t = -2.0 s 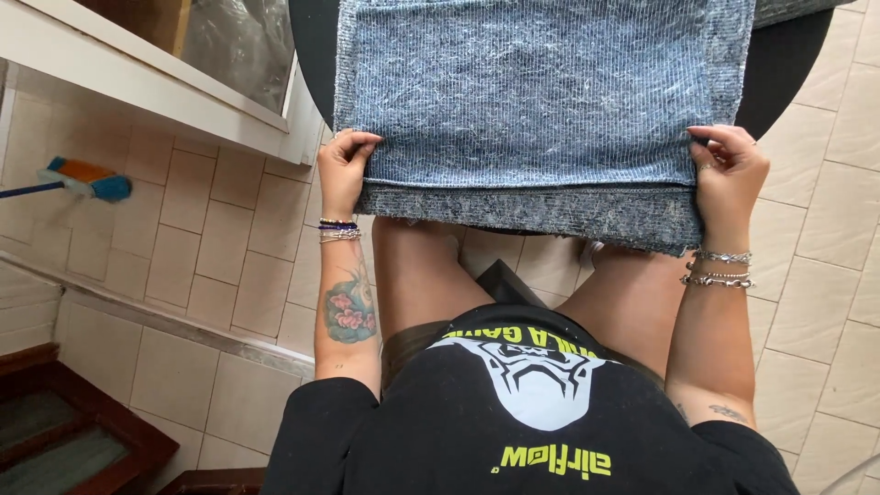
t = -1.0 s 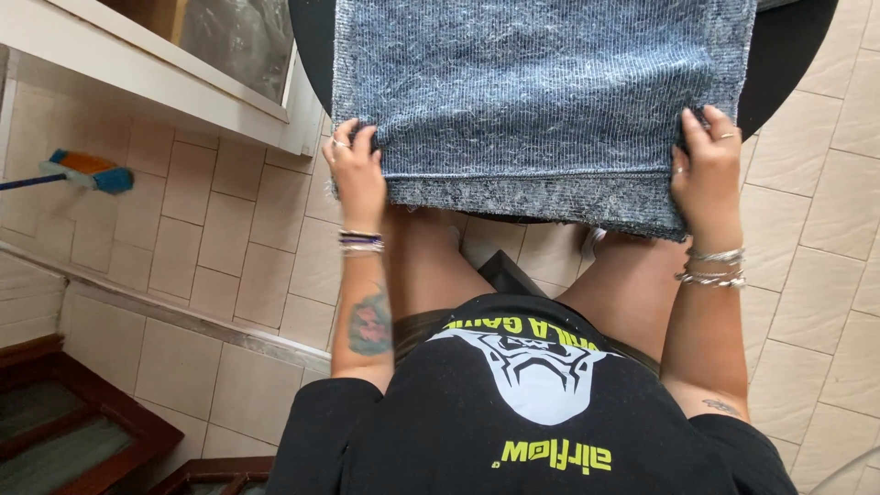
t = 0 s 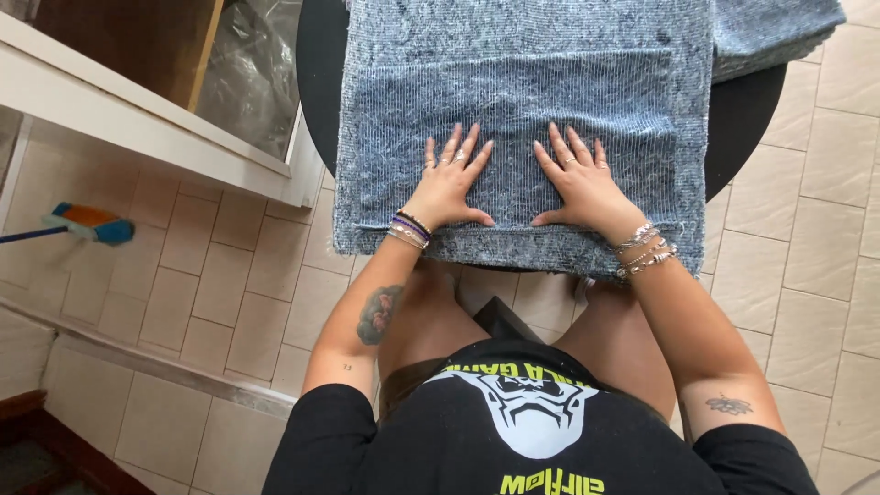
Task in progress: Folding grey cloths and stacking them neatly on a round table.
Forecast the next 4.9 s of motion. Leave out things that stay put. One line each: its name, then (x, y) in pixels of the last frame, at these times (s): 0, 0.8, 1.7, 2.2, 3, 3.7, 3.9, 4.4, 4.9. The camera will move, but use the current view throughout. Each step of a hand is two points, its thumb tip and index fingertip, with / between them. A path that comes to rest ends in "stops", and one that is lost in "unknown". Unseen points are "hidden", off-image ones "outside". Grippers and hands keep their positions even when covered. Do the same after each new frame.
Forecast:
grey cloth with blue and pink label: (513, 142) (511, 144) (517, 144) (513, 149) (517, 143) (599, 130) (599, 146) (592, 140) (594, 141)
left hand: (500, 224)/(494, 142) (479, 132)/(487, 95) (411, 119)/(379, 89) (399, 222)/(372, 203) (440, 216)/(401, 216) (587, 226)/(611, 176) (600, 228)/(596, 182) (554, 186)/(546, 142) (534, 208)/(508, 175)
right hand: (534, 229)/(536, 146) (555, 138)/(585, 100) (608, 103)/(642, 67) (609, 211)/(637, 175) (593, 226)/(608, 197) (690, 196)/(671, 168) (661, 189)/(703, 157) (655, 193)/(667, 165) (644, 185)/(662, 191)

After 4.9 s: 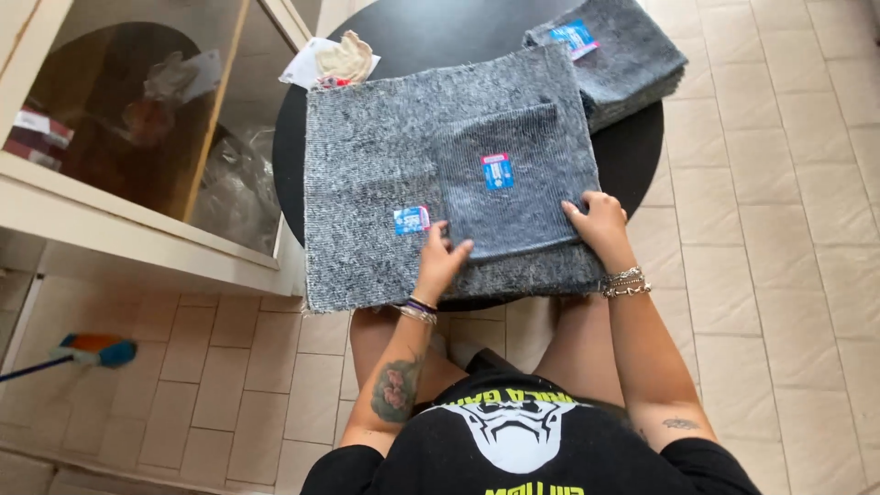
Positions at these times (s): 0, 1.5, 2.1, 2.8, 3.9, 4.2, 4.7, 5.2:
grey cloth with blue and pink label: (509, 180) (480, 269) (735, 175) (617, 35) (613, 35) outside (606, 42) (610, 36)
left hand: (473, 243)/(447, 221) (429, 305)/(391, 280) (432, 212)/(429, 222) (427, 218)/(424, 228) stops
right hand: (561, 207)/(579, 210) (504, 292)/(514, 274) (738, 170)/(739, 162) (586, 88)/(577, 91) (617, 68)/(616, 80) (629, 32)/(623, 30) (597, 91)/(614, 87) (633, 68)/(684, 49)

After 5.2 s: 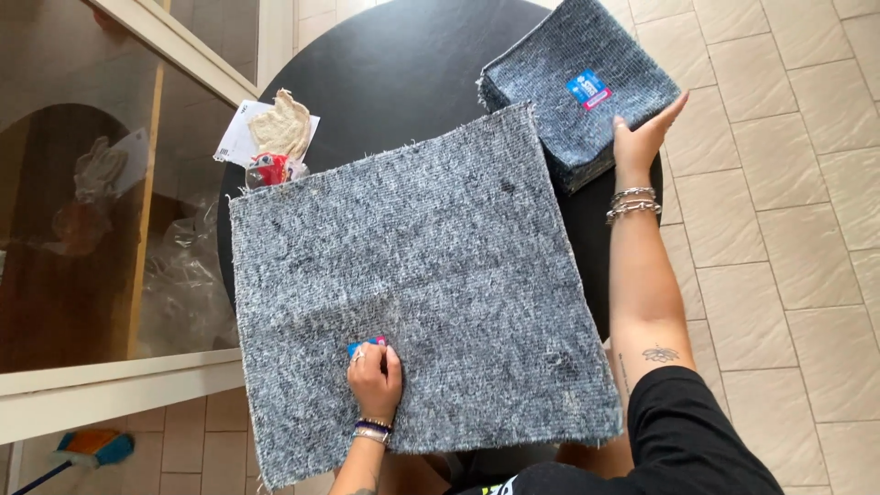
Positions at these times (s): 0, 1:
right hand: (618, 116)/(679, 91) (597, 73)/(653, 49)

